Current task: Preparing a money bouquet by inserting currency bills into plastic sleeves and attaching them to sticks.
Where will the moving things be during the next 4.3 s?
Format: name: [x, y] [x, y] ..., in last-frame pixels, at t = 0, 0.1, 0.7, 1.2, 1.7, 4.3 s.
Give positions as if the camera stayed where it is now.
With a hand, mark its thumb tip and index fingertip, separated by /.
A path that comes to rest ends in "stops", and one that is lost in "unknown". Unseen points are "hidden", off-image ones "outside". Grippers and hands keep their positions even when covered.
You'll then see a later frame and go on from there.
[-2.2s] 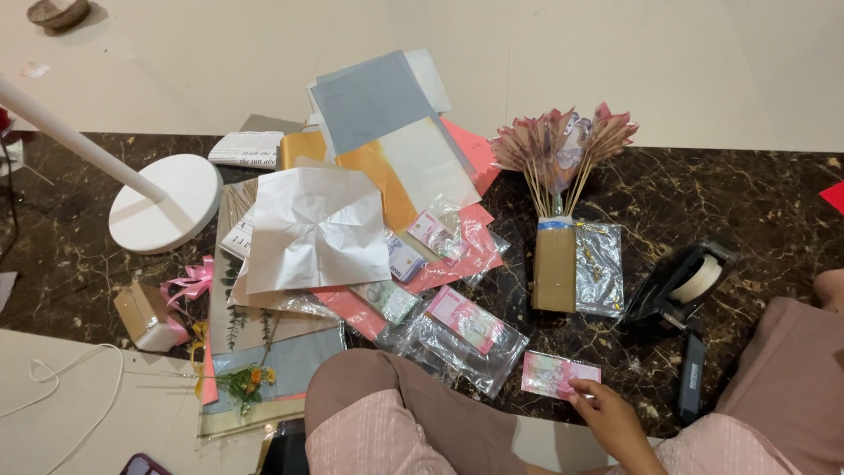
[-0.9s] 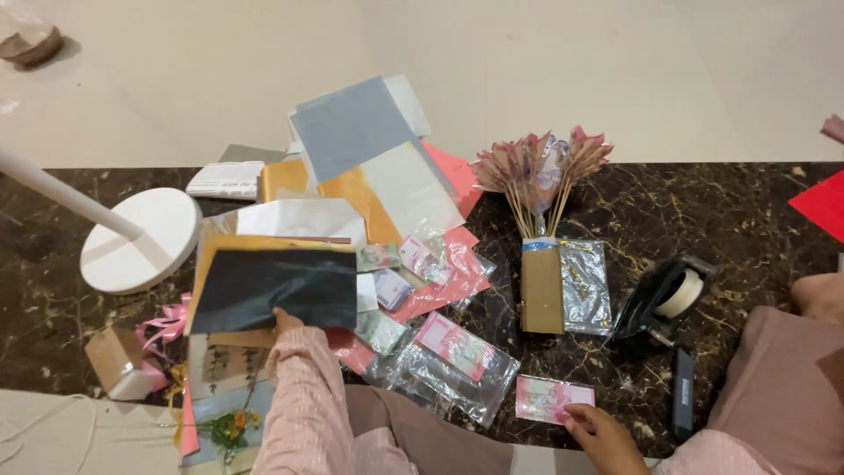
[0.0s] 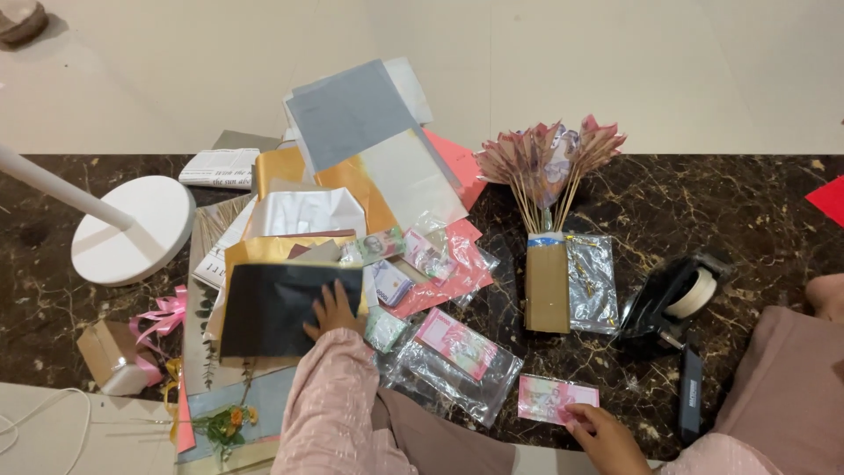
black wrapping sheet: [287, 310] [282, 332] [279, 355] stops
green banknote in plastic sleeve: [373, 247] [373, 247] [372, 255] [414, 253] [315, 249] [272, 337]
mauve paper square: [311, 251] [311, 251] [311, 251] [341, 254] [347, 277] [345, 299]
left hand: [362, 310]/[333, 282] [364, 317]/[329, 303] [380, 295]/[375, 275] [386, 281]/[394, 268] [342, 280]/[328, 264] [308, 454]/[311, 420]

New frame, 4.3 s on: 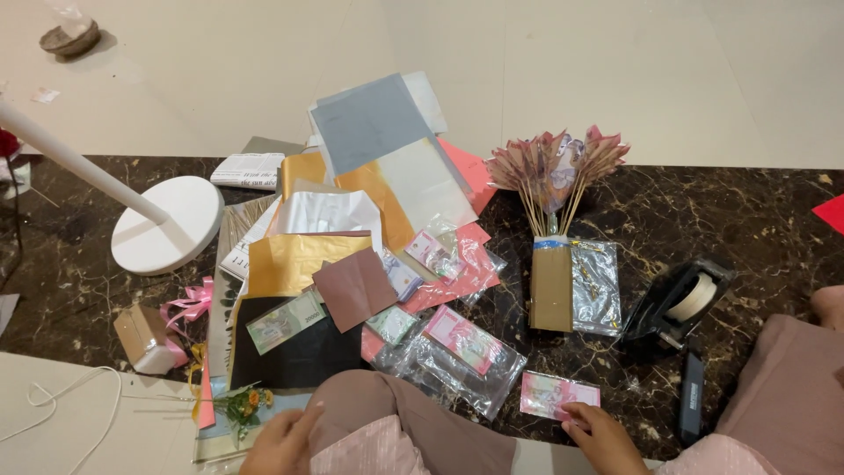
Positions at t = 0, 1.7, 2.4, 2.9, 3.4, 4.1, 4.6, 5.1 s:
leafy artificial flower sprig: hidden hidden hidden [264, 433] [404, 345] [375, 355] [234, 429] [241, 439]
wooden stick: hidden hidden hidden hidden [528, 350] [575, 349] [603, 349] [601, 354]
right hand: [563, 423]/[560, 407] [564, 421]/[558, 407] [564, 424]/[560, 408] [563, 424]/[559, 407] [584, 390]/[568, 380] [569, 403]/[553, 395] [598, 384]/[587, 369] [596, 390]/[585, 374]

